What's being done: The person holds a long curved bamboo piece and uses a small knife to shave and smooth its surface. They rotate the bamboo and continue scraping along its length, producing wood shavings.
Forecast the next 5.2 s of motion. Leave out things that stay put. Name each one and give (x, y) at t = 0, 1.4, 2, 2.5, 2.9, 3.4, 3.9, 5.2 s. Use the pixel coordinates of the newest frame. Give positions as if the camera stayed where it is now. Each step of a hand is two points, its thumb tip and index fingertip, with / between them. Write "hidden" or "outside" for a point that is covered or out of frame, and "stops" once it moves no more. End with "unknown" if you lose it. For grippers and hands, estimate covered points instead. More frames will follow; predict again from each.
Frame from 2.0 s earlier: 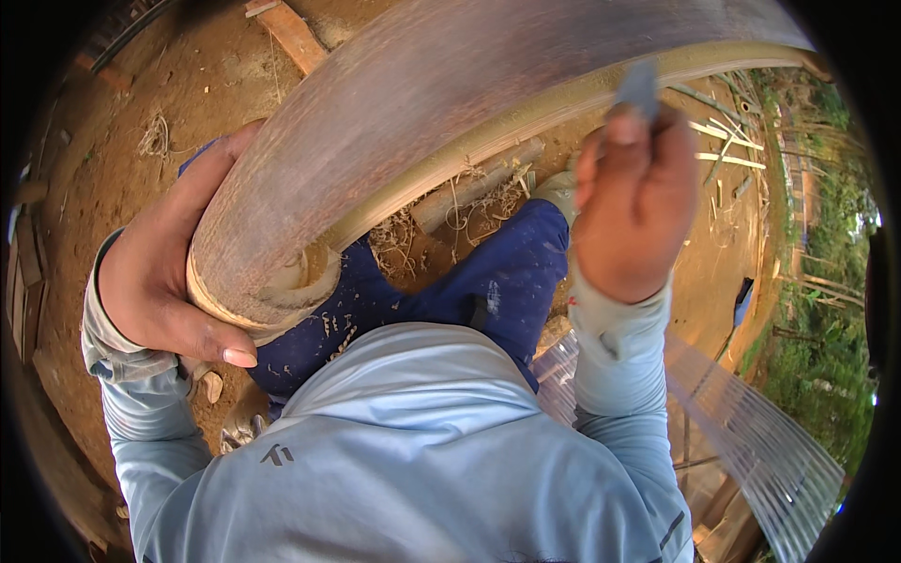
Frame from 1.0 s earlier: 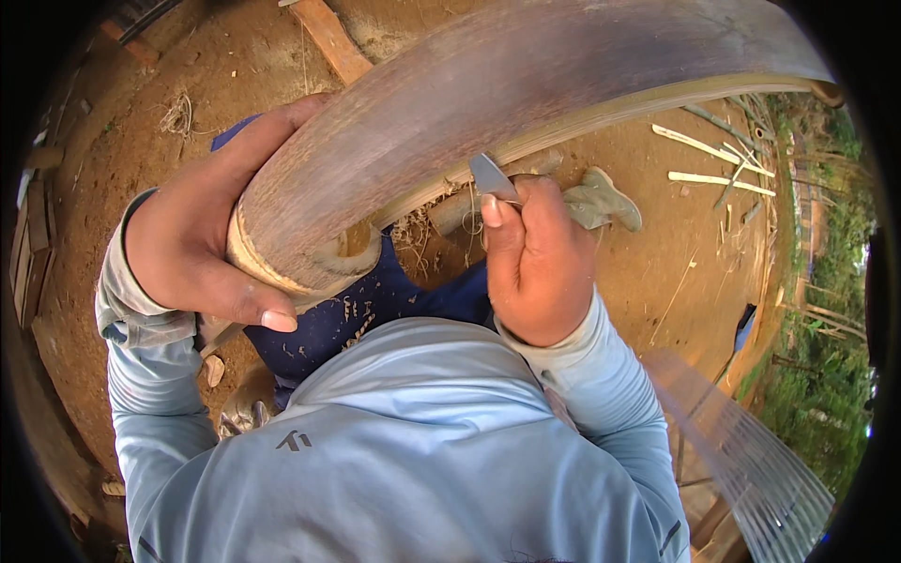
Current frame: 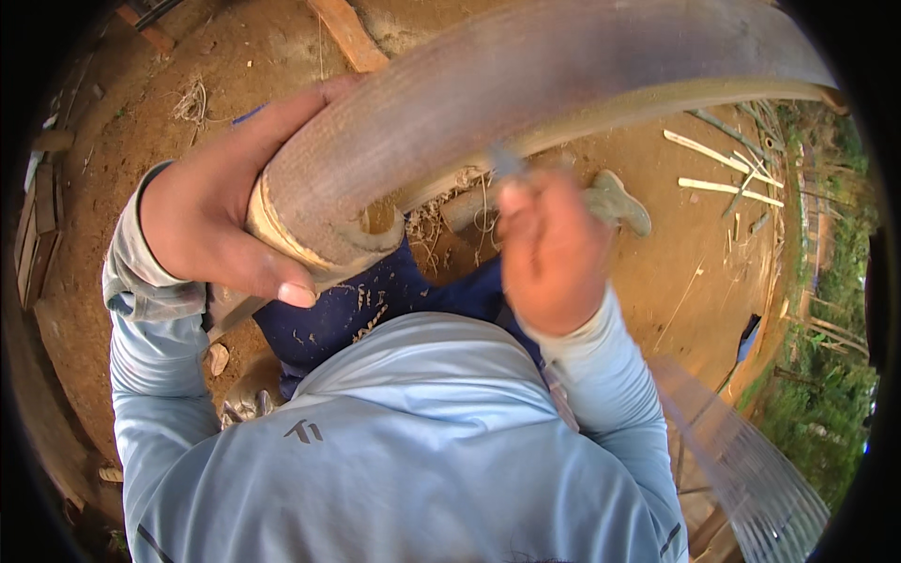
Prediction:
long hollow bamboo piece: (481, 101) (472, 104) (473, 113) (478, 114) (478, 106) (465, 117) (481, 111) (498, 98)
small knife: (508, 169) (469, 176) (542, 193) (462, 249) (425, 245) hidden hidden (668, 145)
left hand: (300, 330)/(375, 96) (300, 315)/(375, 98) (298, 316)/(383, 104) (289, 306)/(376, 107) (301, 299)/(405, 110) (326, 297)/(424, 107) (329, 297)/(419, 102) (275, 295)/(379, 100)
right hand: (510, 191)/(514, 194) (454, 212)/(461, 203) (479, 211)/(495, 200) (424, 244)/(433, 229) (424, 237)/(412, 217) (447, 211)/(445, 217) (450, 222)/(447, 220) (664, 146)/(645, 144)

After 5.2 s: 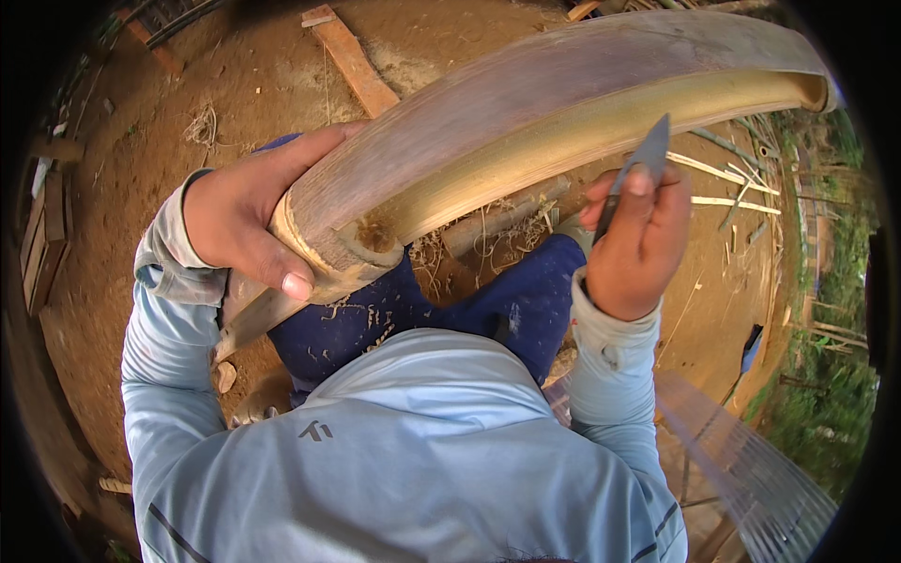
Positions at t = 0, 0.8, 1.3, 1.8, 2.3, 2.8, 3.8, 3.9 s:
long hollow bamboo piece: (486, 141) (485, 139) (477, 145) (455, 155) stops
small knife: (641, 169) (559, 175) (539, 181) (570, 171) (481, 215) (448, 231) (474, 226) (500, 229)
right hand: (636, 171)/(620, 170) (568, 189)/(563, 197) (546, 204)/(548, 201) (537, 201)/(533, 206) (482, 233)/(489, 230) (455, 241)/(467, 241) (452, 244)/(463, 245) (463, 242)/(475, 234)

